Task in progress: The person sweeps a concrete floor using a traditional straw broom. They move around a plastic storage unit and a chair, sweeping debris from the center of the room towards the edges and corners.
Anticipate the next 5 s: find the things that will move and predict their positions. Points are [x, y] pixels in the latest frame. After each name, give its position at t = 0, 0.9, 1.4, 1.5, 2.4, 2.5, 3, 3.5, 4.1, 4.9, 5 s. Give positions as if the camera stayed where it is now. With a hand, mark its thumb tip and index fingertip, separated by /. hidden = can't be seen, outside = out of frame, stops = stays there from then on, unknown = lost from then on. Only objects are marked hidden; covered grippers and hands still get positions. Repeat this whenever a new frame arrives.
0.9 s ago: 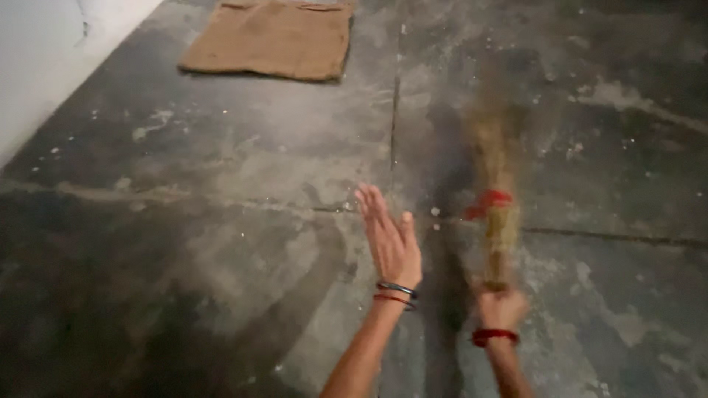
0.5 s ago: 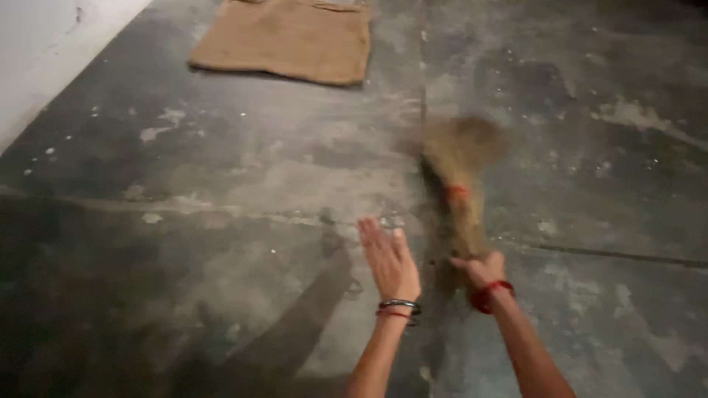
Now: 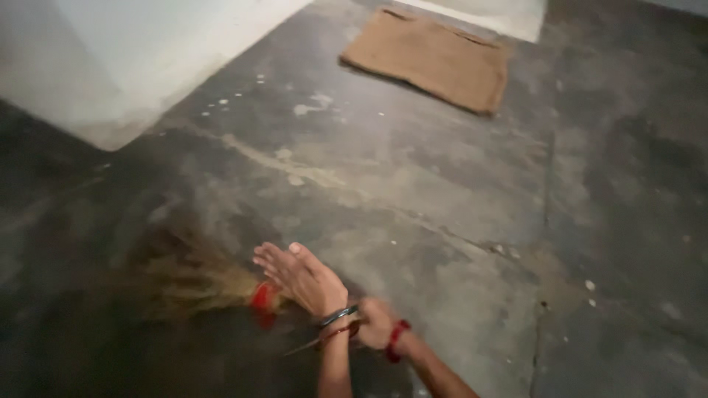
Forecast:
straw broom with red tie: [249, 295] [327, 149] [173, 270] [218, 239] [388, 135] [345, 132] [309, 79] [291, 101] [289, 72] [226, 81] [205, 92]
left hand: [294, 244]/[260, 242] [218, 254]/[192, 260] [275, 172]/[226, 162] [299, 158]/[253, 145] [338, 156]/[315, 159] [304, 163]/[283, 166] [189, 180]/[171, 185] [228, 118]/[210, 117] [245, 51]/[219, 52] [206, 81]/[168, 84] [193, 90]/[153, 92]
right hand: [350, 323]/[337, 308] [345, 202]/[348, 190] [288, 295]/[280, 286] [314, 275]/[300, 257] [407, 196]/[415, 189] [379, 189]/[380, 170] [358, 123]/[363, 121] [355, 102]/[355, 105] [354, 91]/[349, 90] [276, 115]/[278, 114] [263, 122]/[257, 118]

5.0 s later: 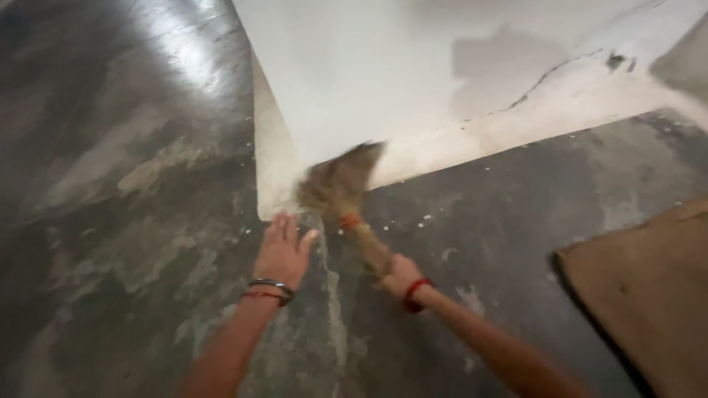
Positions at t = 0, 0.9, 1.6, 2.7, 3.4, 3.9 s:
straw broom with red tie: [347, 216] [224, 327] [259, 270] [236, 372] [521, 203] [256, 274]
left hand: [312, 232]/[288, 212] [243, 302]/[208, 293] [255, 291]/[246, 287] [224, 267]/[224, 264] [304, 273]/[283, 250] [254, 287]/[252, 281]
right hand: [377, 278]/[381, 264] [300, 369]/[297, 345] [307, 334]/[304, 323] outside [510, 281]/[516, 287] [310, 321]/[321, 320]

